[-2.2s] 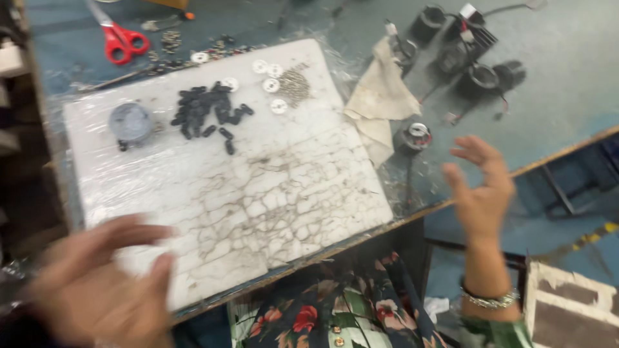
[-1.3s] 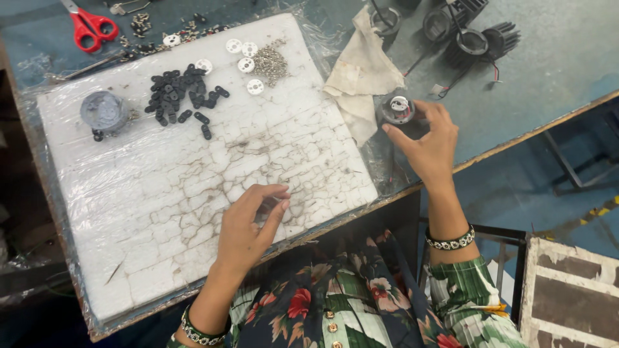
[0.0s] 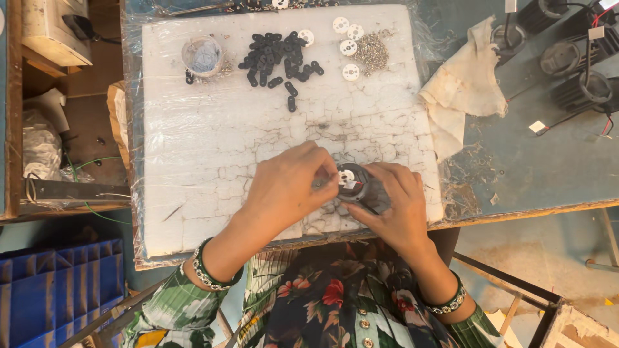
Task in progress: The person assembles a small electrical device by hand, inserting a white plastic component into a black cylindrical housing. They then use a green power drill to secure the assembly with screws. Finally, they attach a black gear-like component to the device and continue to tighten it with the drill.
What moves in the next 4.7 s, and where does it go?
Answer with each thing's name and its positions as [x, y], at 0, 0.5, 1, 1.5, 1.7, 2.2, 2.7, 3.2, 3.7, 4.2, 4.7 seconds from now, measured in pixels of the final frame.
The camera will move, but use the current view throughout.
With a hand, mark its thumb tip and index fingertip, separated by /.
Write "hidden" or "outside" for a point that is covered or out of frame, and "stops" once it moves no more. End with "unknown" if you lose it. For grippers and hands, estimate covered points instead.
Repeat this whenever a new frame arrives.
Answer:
black cylindrical housing with cable: [353, 184] [352, 182] [349, 185] [334, 185] stops
white plastic disc with holes: [346, 179] [303, 168] [308, 175] [354, 220] [358, 221] [362, 227] [351, 193] [333, 186] [326, 183] [328, 185] [323, 181]
left hand: [333, 177]/[327, 172] [298, 168]/[293, 168] [305, 176]/[308, 166] [351, 230]/[350, 213] [358, 238]/[352, 223] [352, 240]/[348, 226] [333, 200]/[324, 193] [336, 194]/[326, 189] [329, 200]/[322, 191] [334, 208]/[325, 191] [331, 205]/[324, 193]
right hand: [349, 207]/[367, 166] [353, 208]/[369, 165] [371, 195]/[369, 181] [366, 226]/[370, 212] [373, 220]/[380, 218] [372, 227]/[382, 221] [371, 202]/[373, 196] [361, 195]/[360, 189] [354, 193]/[358, 190] [356, 200]/[360, 196] [353, 201]/[353, 194]

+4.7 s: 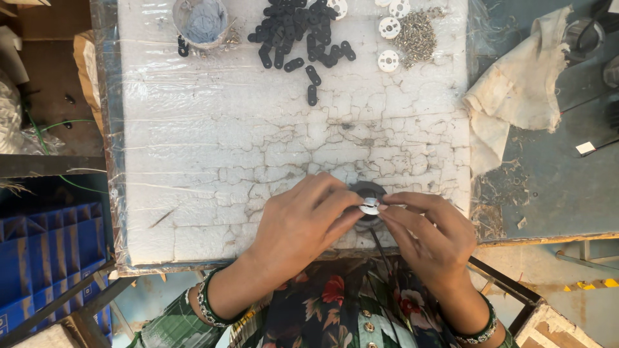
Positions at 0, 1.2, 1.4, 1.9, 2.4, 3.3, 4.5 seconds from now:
white plastic disc with holes: [369, 208] [363, 218] [363, 221] [365, 222] [364, 227] [357, 231] [359, 218]
left hand: [359, 217]/[353, 204] [349, 227]/[348, 213] [349, 231]/[347, 216] [346, 228]/[353, 218] [347, 235]/[350, 222] [336, 237]/[344, 226] [351, 223]/[342, 213]
right hand: [382, 212]/[385, 207] [376, 224]/[382, 213] [375, 226]/[382, 216] [375, 226]/[381, 215] [374, 228]/[380, 221] [362, 236]/[373, 226] [370, 223]/[372, 214]

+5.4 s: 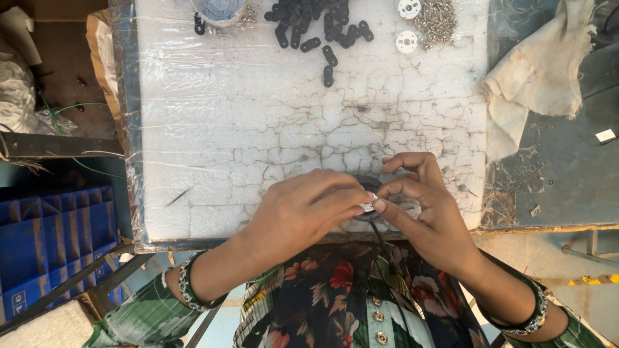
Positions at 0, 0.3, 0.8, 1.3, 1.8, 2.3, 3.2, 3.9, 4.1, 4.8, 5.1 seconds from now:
black cylindrical housing with cable: [367, 196] [367, 196] [367, 196] [362, 200] [362, 201] [364, 201] [370, 211] stops
left hand: [361, 215]/[364, 198] [359, 210]/[364, 193] [358, 203]/[363, 190] [358, 208]/[360, 191] [353, 215]/[356, 193] [352, 230]/[353, 198] [349, 223]/[360, 212] [347, 221]/[348, 219] [343, 219]/[342, 217] [340, 227]/[341, 224] [344, 234]/[352, 218]
right hand: [376, 208]/[378, 202] [377, 208]/[378, 201] [376, 207]/[387, 190] [368, 219]/[374, 205] [364, 223]/[371, 208] [365, 225]/[374, 208] [366, 247]/[396, 195] [373, 231]/[379, 207] [377, 231]/[377, 216] [381, 228]/[396, 210] [394, 260]/[390, 256]

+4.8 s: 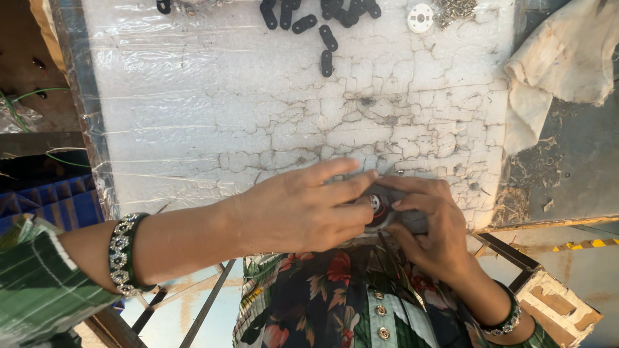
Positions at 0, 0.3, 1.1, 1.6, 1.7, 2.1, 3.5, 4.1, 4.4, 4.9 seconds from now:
black cylindrical housing with cable: [377, 207] [373, 205] [378, 226] [375, 226] [378, 226] [382, 234] [393, 237] [394, 244] [394, 247] [391, 248]
white plastic disc with holes: [373, 204] [373, 202] [376, 222] [374, 224] [377, 224] [381, 231] [393, 234] [395, 242] hidden hidden
small metal screw: hidden hidden hidden hidden hidden hidden [484, 21] outside hidden hidden
left hand: [344, 221]/[344, 217] [348, 228]/[356, 211] [338, 247]/[358, 234] [343, 247]/[357, 238] [345, 248]/[357, 240] [357, 254]/[361, 244] [364, 252]/[361, 247] [365, 258]/[367, 251] [368, 261]/[367, 252] [366, 263]/[367, 253]
right hand: [386, 220]/[403, 201] [399, 252]/[396, 249] [397, 274]/[391, 268] [389, 254]/[380, 242] [412, 260]/[409, 256] [447, 193]/[454, 192] [503, 23]/[498, 21] outside outside outside

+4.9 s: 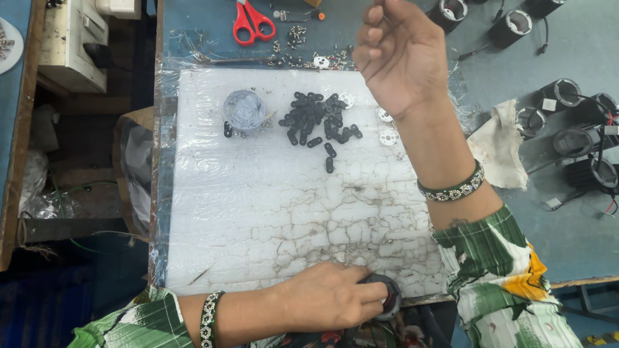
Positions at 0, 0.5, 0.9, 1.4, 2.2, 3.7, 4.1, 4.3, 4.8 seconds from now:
black cylindrical housing with cable: [382, 297] [383, 296] [381, 295] [381, 295] [381, 282] [361, 256] stops
white plastic disc with holes: hidden hidden [381, 296] [383, 295] [381, 280] [361, 254] stops
green power drill: hidden hidden hidden hidden [574, 228] [501, 215] [469, 268] [458, 264] [457, 260]
left hand: [363, 314]/[363, 304] [363, 310]/[364, 303] [357, 310]/[361, 303] [359, 310]/[364, 303] [363, 302]/[362, 285] [340, 272]/[345, 263] [341, 276]/[341, 269] [345, 279]/[347, 271] [354, 280]/[341, 266]
right hand: outside [404, 45]/[400, 49] [415, 168]/[413, 153] [471, 130]/[472, 116] outside [608, 225]/[552, 205] [555, 289]/[563, 297] [529, 267]/[539, 277] [542, 275]/[538, 278]

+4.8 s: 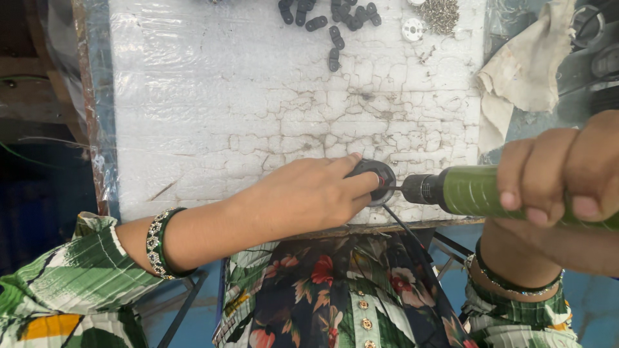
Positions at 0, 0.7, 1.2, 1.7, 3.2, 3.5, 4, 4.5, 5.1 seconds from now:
left hand: [363, 208]/[349, 193] [358, 207]/[350, 195] [357, 207]/[350, 194] [358, 206]/[359, 186] [360, 202]/[361, 181] [360, 204]/[362, 182] [360, 204]/[361, 181] [359, 204]/[357, 189] [353, 206]/[339, 203]
right hand: [612, 213]/[596, 216] [611, 214]/[598, 217] [610, 215]/[603, 224] [537, 231]/[599, 232] [618, 215]/[600, 224] outside/[600, 224] [607, 218]/[596, 223] [604, 217]/[599, 222] [570, 216]/[587, 211]

